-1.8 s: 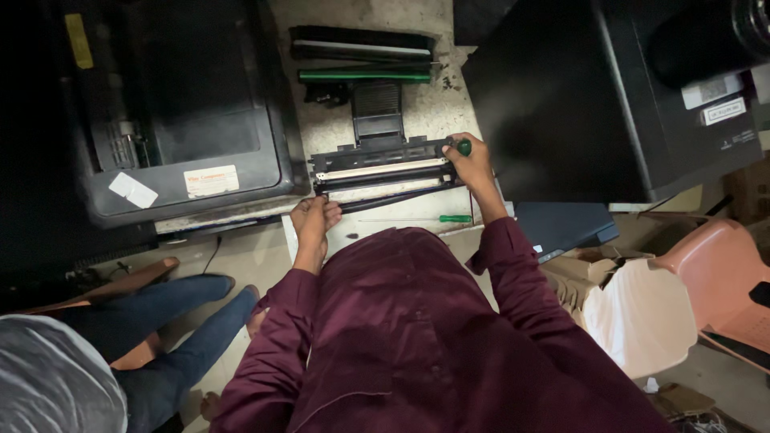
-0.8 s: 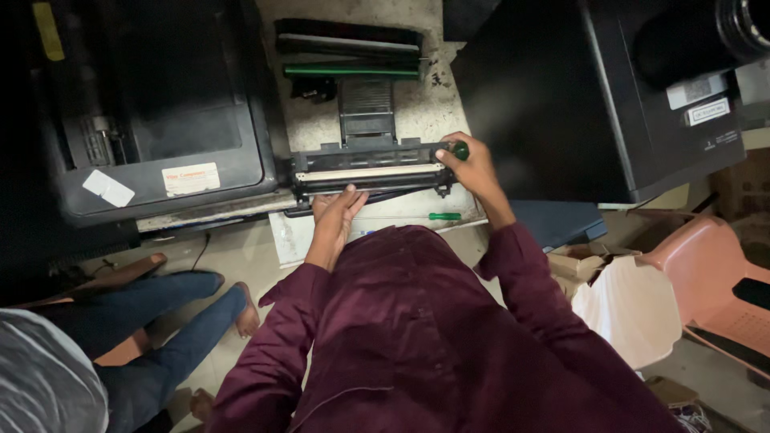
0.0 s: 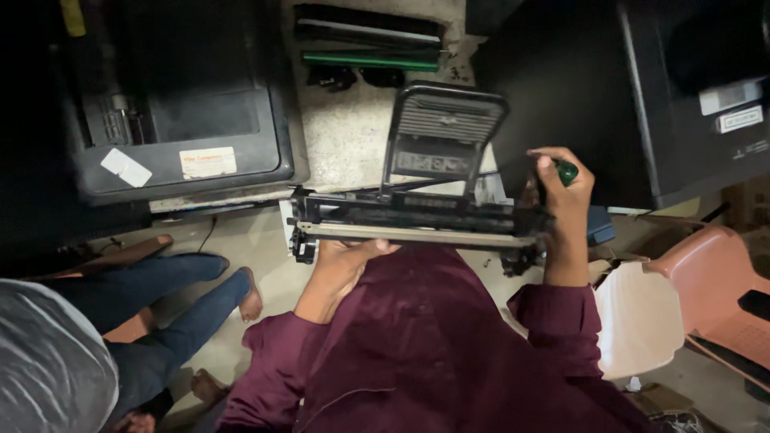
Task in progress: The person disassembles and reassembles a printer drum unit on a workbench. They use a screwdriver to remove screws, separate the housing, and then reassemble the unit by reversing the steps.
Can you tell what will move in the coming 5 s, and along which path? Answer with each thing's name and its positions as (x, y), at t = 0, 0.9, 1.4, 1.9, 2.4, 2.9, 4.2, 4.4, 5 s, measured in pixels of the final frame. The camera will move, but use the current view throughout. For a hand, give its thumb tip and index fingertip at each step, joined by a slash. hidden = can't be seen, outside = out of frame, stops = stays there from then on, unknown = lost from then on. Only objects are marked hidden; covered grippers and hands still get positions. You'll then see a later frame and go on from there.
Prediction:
black toner cartridge housing: (419, 223) (426, 253) (424, 254) (401, 226) (411, 179) (401, 171) (395, 164) (396, 163) (403, 170)
large green-handled screwdriver: (564, 174) hidden hidden (519, 192) (494, 222) (478, 212) (473, 199) (475, 198) (491, 207)
long metal cartridge blade: (416, 236) (419, 269) (417, 271) (399, 236) (410, 184) (400, 173) (395, 156) (396, 156) (402, 169)
left hand: (384, 244)/(380, 233) (390, 270)/(368, 240) (391, 270)/(369, 238) (369, 242)/(364, 224) (382, 198)/(383, 188) (379, 184)/(382, 187) (345, 175)/(312, 147) (347, 177)/(315, 148) (349, 196)/(332, 165)
right hand: (542, 154)/(532, 155) (509, 161)/(502, 164) (506, 169)/(504, 171) (517, 196)/(482, 192) (501, 176)/(496, 167) (476, 155)/(473, 171) (475, 142)/(465, 167) (477, 143)/(469, 165) (483, 151)/(482, 169)

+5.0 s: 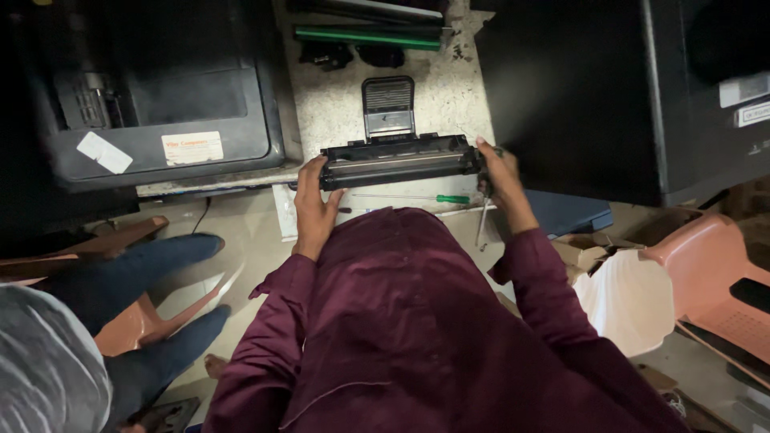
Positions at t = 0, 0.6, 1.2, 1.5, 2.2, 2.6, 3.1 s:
black toner cartridge housing: (397, 161) (388, 161) (392, 162) (389, 160) (395, 158) (394, 158) (400, 195)
large green-handled screwdriver: (487, 198) (439, 148) (433, 130) (456, 61) (473, 101) (481, 179) (475, 203)
long metal cartridge blade: (396, 160) (383, 161) (386, 165) (389, 161) (393, 158) (394, 158) (400, 193)
left hand: (342, 189)/(324, 157) (342, 188)/(321, 157) (343, 190)/(323, 158) (341, 190)/(323, 158) (338, 188)/(324, 157) (337, 189)/(327, 158) (347, 223)/(332, 194)
right hand: (480, 141)/(479, 159) (398, 144)/(391, 127) (393, 119)/(397, 114) (456, 70)/(466, 62) (458, 102)/(471, 101) (464, 156)/(464, 153) (457, 186)/(459, 180)

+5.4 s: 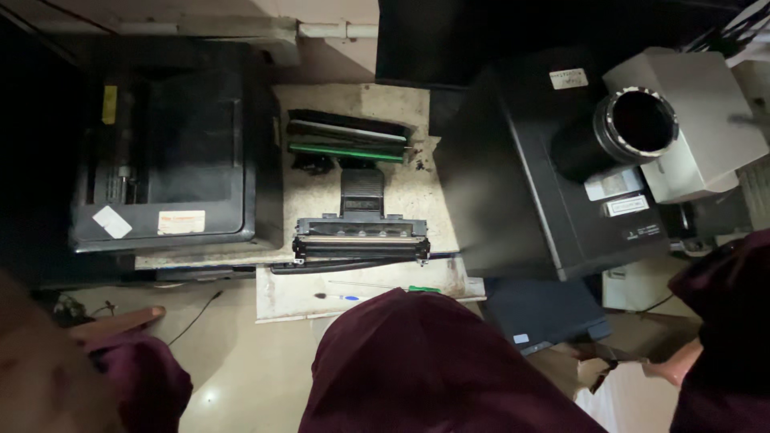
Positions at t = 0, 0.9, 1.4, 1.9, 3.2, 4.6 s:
left hand: (90, 49)/outside (4, 39)/outside (143, 176)/(115, 146) (354, 253)/(356, 239) stops
right hand: (725, 206)/(717, 188) (508, 157)/(506, 140) (443, 235)/(435, 220) (416, 237)/(422, 221) (412, 228)/(410, 220) (386, 249)/(385, 229)

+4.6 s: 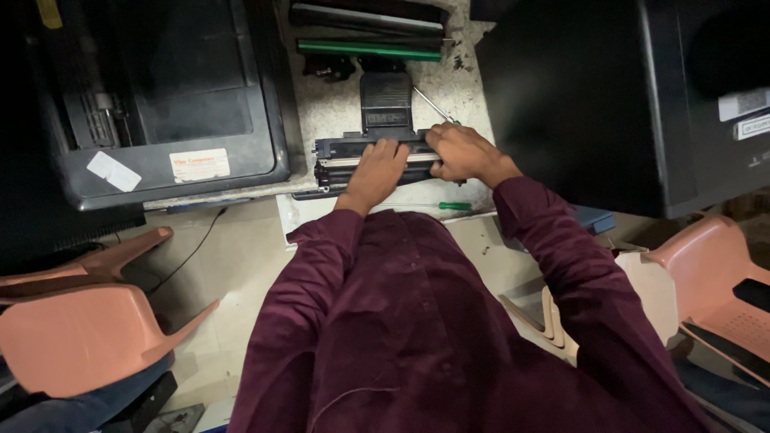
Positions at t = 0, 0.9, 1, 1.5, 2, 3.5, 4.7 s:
long metal cartridge blade: (407, 158) (408, 155) (410, 157) (400, 154) (397, 147) (384, 161) (392, 162)
left hand: (397, 168)/(403, 155) (397, 163)/(403, 152) (396, 164)/(402, 155) (400, 162)/(398, 153) (393, 156)/(392, 139) (323, 187)/(323, 200) (403, 192)/(407, 167)
right hand: (437, 169)/(434, 143) (424, 165)/(430, 151) (422, 166)/(428, 151) (422, 162)/(425, 149) (423, 152)/(426, 142) (422, 165)/(424, 150) (492, 160)/(491, 156)

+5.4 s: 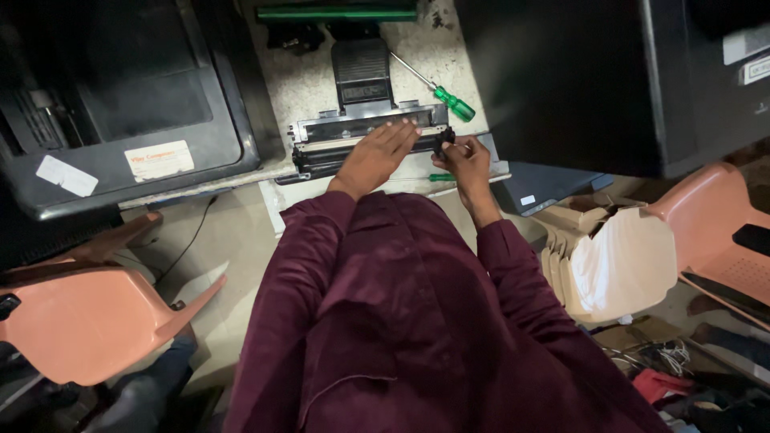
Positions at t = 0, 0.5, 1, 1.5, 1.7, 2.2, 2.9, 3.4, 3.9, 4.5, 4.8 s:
black toner cartridge housing: (371, 137) (372, 137) (370, 144) (371, 143) (371, 142) (373, 142) (372, 144) (374, 142) (393, 138) (395, 149) (397, 152)
long metal cartridge blade: (366, 141) (368, 141) (366, 149) (366, 148) (371, 148) (372, 149) (371, 151) (375, 149) (393, 148) (391, 165) (392, 169)
left hand: (394, 153)/(417, 128) (399, 155)/(418, 130) (396, 160)/(415, 137) (389, 164)/(407, 138) (336, 178)/(336, 173) (315, 167)/(293, 149) (311, 167)/(294, 158) (317, 164)/(298, 168) (314, 166)/(276, 136) (312, 177)/(273, 146) (312, 183)/(267, 149)
right hand: (446, 144)/(449, 144) (439, 138)/(451, 142) (431, 138)/(448, 141) (430, 136)/(445, 138) (430, 137)/(446, 138) (430, 139)/(443, 132) (429, 141)/(441, 139) (434, 141)/(441, 131) (467, 126)/(487, 94) (467, 142)/(484, 104) (471, 150)/(492, 111)

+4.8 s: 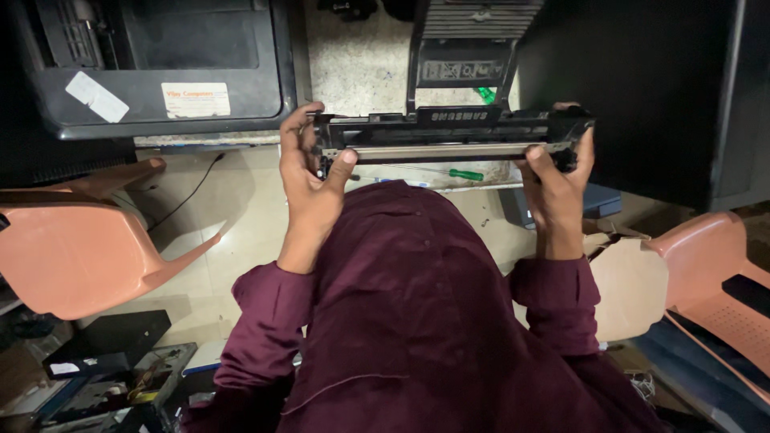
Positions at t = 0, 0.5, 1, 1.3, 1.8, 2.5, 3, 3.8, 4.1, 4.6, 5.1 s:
black toner cartridge housing: (450, 136) (452, 145) (463, 155) (468, 152) (469, 147) (430, 133) (451, 128) (411, 91) (409, 90) (415, 88) (412, 83)
long metal cartridge blade: (443, 153) (450, 161) (460, 175) (461, 174) (458, 171) (427, 156) (449, 144) (411, 98) (410, 96) (415, 95) (411, 89)
left hand: (357, 151)/(319, 105) (357, 167)/(299, 113) (359, 187)/(289, 121) (349, 170)/(300, 109) (339, 161)/(300, 113) (313, 145)/(270, 86) (371, 139)/(319, 93) (361, 93)/(327, 62) (361, 92)/(325, 56) (361, 99)/(329, 53) (352, 140)/(345, 98)
right hand: (529, 149)/(557, 113) (545, 148)/(561, 123) (563, 160)/(571, 125) (578, 172)/(607, 122) (571, 171)/(609, 120) (541, 158)/(596, 101) (533, 145)/(572, 117) (463, 106)/(486, 85) (486, 96)/(494, 87) (493, 100)/(500, 91) (425, 122)/(424, 106)

